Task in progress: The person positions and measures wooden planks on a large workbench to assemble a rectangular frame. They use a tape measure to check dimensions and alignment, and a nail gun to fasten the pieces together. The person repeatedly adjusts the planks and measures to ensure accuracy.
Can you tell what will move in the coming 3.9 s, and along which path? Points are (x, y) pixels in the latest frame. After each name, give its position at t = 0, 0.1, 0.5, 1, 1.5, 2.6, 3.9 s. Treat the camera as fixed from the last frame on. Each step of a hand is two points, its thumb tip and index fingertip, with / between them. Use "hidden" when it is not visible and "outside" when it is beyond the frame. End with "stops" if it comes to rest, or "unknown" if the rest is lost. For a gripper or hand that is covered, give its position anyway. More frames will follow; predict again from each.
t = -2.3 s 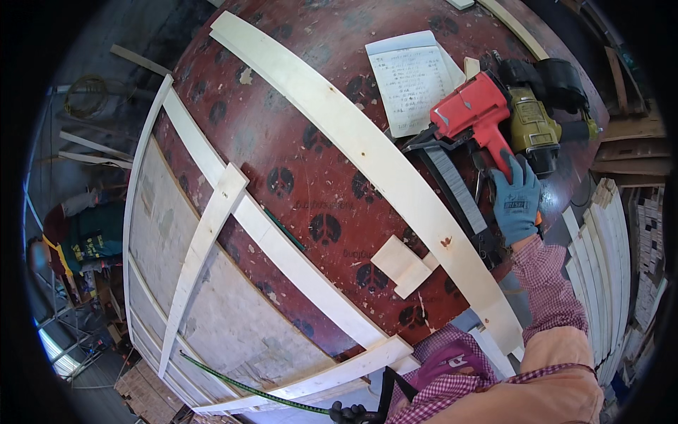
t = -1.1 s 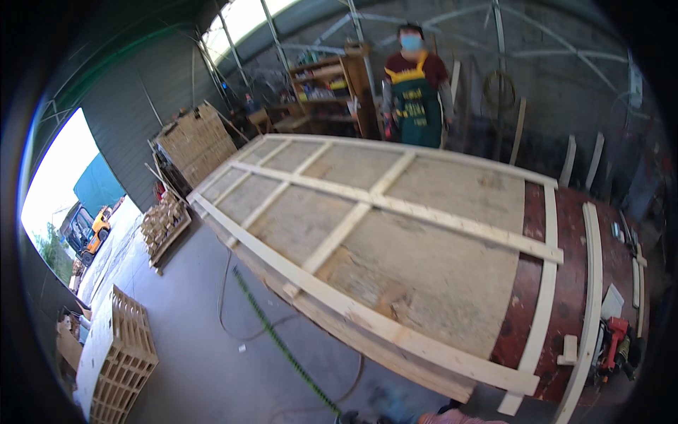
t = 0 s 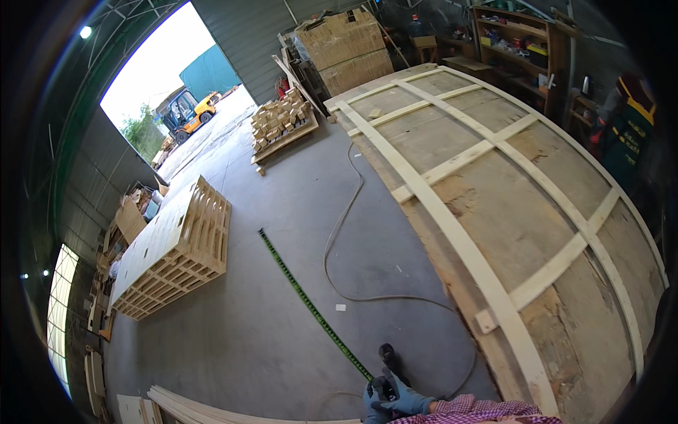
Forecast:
tape measure with green blade: (383, 389) (360, 371) (329, 302) (373, 180) (405, 159) (417, 141) (435, 121)
pale wooden cross plank: (418, 105) (418, 105) (418, 105) (418, 105) (418, 105) (437, 116) (454, 141)
left hand: (375, 382)/(381, 383) (350, 364)/(356, 365) (279, 275)/(290, 276) (347, 178)/(347, 179) (380, 134)/(379, 124) (408, 127)/(409, 117) (353, 167)/(348, 159)
right hand: (372, 406)/(381, 372) (350, 388)/(354, 362) (321, 311)/(323, 303) (369, 175)/(370, 179) (403, 155)/(409, 159) (415, 137)/(421, 143) (429, 120)/(435, 123)

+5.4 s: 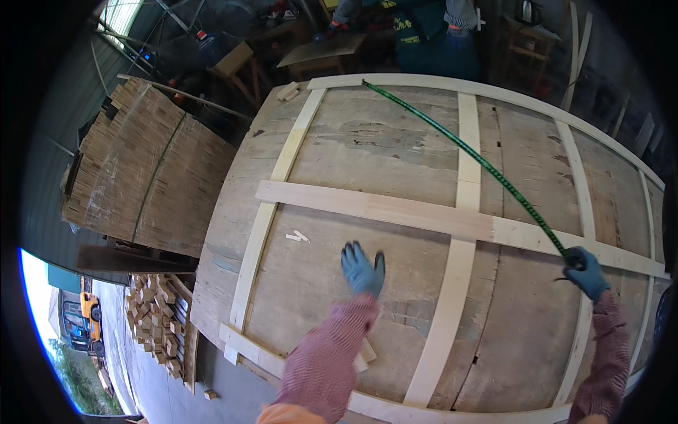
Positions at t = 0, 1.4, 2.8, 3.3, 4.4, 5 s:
tape measure with green blade: (573, 260) (501, 155) (492, 158) (528, 224) (477, 423) outside
pale wooden cross plank: (462, 244) (462, 244) (462, 244) (462, 244) (477, 260) (485, 290)
left hand: (382, 260)/(356, 247) (383, 246)/(359, 235) unknown
right hand: (565, 272)/(566, 256) (496, 162)/(495, 151) (486, 166)/(488, 154) (518, 236)/(518, 223) outside/(472, 415) outside/(485, 423)

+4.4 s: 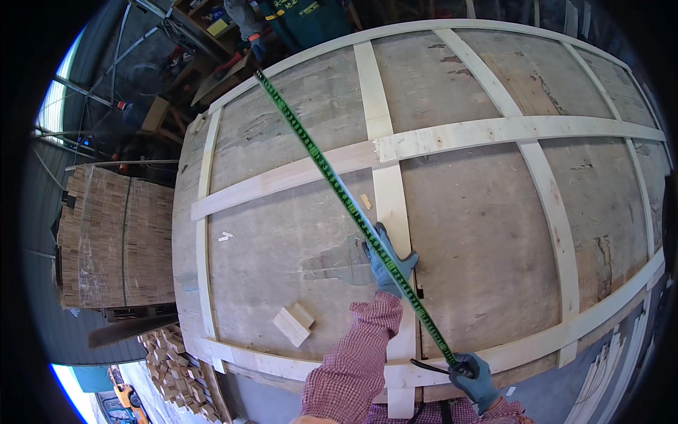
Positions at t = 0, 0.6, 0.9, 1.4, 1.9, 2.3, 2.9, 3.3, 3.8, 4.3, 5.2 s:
tape measure with green blade: (463, 368) (484, 369) (505, 358) (504, 367) (500, 367) (478, 290) (425, 186) (422, 191) (406, 197) (414, 197) (429, 100)
pale wooden cross plank: (389, 191) (399, 215) (399, 221) (395, 220) (412, 213) (408, 206) (408, 175) (409, 181) (391, 188) (391, 184) (383, 159)
left hand: (415, 255)/(377, 227) (393, 331)/(351, 316) (393, 401)/(396, 399) (413, 391)/(415, 389) (430, 388)/(433, 387) (422, 409)/(417, 407) (447, 333)/(408, 304) (445, 337)/(413, 309) (439, 336)/(407, 310) (438, 330)/(410, 307) (412, 196)/(365, 175)
right hand: (450, 377)/(455, 360) (474, 379)/(475, 365) (493, 370)/(493, 356) (495, 377)/(494, 364) (493, 376)/(492, 364) (469, 300)/(467, 289) (416, 194)/(418, 188) (414, 202)/(413, 189) (398, 208)/(396, 190) (405, 209)/(403, 194) (424, 107)/(422, 104)

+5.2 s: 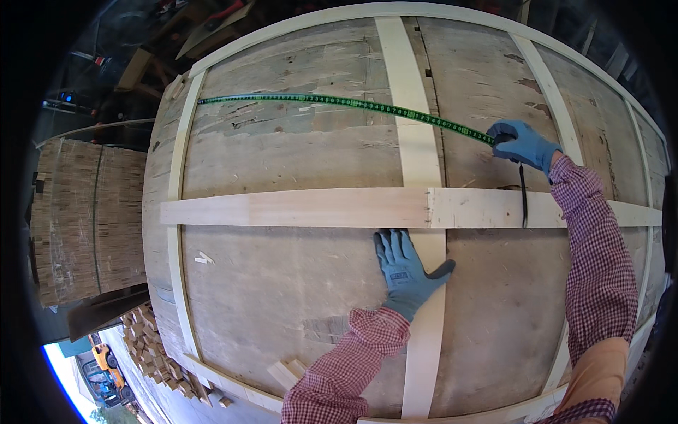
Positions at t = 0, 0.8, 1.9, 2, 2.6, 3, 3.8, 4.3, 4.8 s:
tape measure with green blade: (504, 141) (496, 111) (545, 150) (540, 145) (508, 104) (509, 104) (509, 104) (501, 103) (503, 102)
pale wooden cross plank: (424, 201) (436, 198) (436, 198) (436, 198) (436, 198) (430, 186) (432, 188) (421, 194) (421, 194)
left hand: (451, 263)/(398, 223) (421, 262)/(403, 235) (352, 141)/(335, 137) (357, 143)/(338, 136) (378, 139)/(357, 136) (451, 156)/(394, 122) (454, 155)/(396, 115) (459, 376)/(426, 348) (441, 392)/(420, 372)
right hand: (497, 149)/(491, 140) (493, 121)/(486, 107) (548, 159)/(539, 144) (543, 153)/(535, 138) (505, 114)/(501, 98) (504, 114)/(496, 97) (505, 112)/(498, 96) (498, 112)/(493, 94) (499, 112)/(493, 95)

